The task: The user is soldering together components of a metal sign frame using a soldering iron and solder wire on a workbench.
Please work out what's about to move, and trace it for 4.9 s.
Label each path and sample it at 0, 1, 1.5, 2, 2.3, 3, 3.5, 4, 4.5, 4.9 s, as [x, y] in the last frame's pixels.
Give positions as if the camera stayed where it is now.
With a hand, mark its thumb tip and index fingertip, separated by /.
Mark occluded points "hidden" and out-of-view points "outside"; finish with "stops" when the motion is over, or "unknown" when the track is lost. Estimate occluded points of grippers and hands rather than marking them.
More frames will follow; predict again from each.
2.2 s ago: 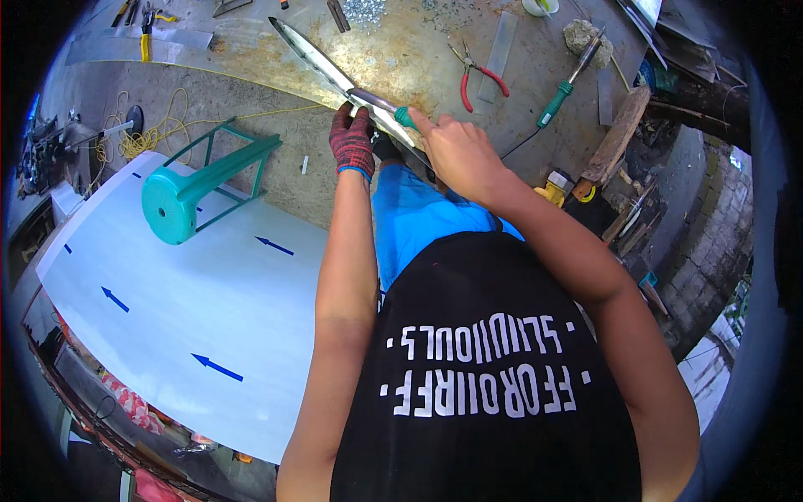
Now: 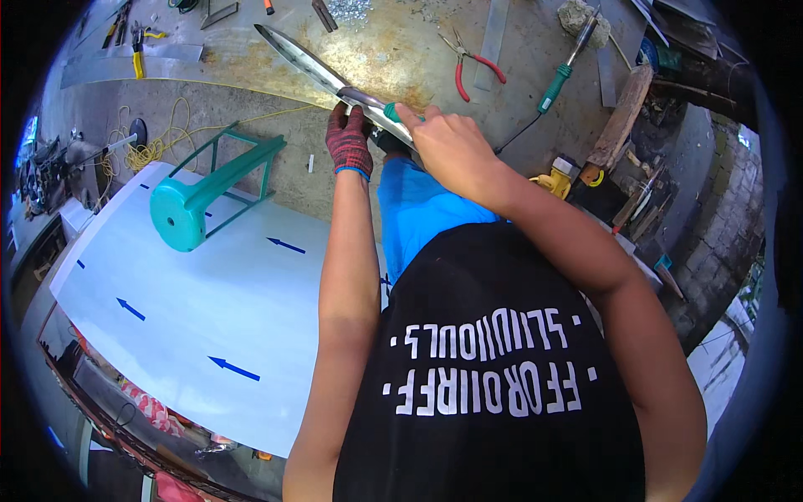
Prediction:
right hand: [426, 141]/[406, 107] [438, 141]/[419, 110] [434, 138]/[417, 111] [436, 138]/[417, 110] stops

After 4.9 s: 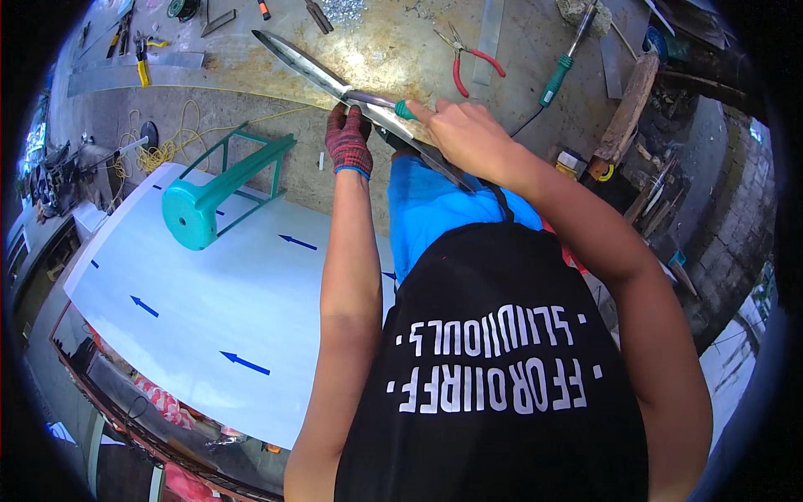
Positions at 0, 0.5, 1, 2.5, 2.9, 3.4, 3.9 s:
green-handled soldering iron with bent tip: [400, 108] [402, 105] [398, 103] [463, 109] [501, 110] [539, 112] [545, 126]
left hand: [355, 106]/[344, 100] [356, 108]/[344, 101] [354, 109]/[342, 102] [356, 105]/[347, 100] [359, 106]/[353, 102] [394, 108]/[375, 102] [550, 139]/[540, 118]
right hand: [434, 129]/[416, 105] [435, 124]/[416, 102] [433, 121]/[411, 98] [495, 137]/[482, 122] [530, 146]/[509, 125] [562, 150]/[530, 131] [563, 163]/[542, 156]

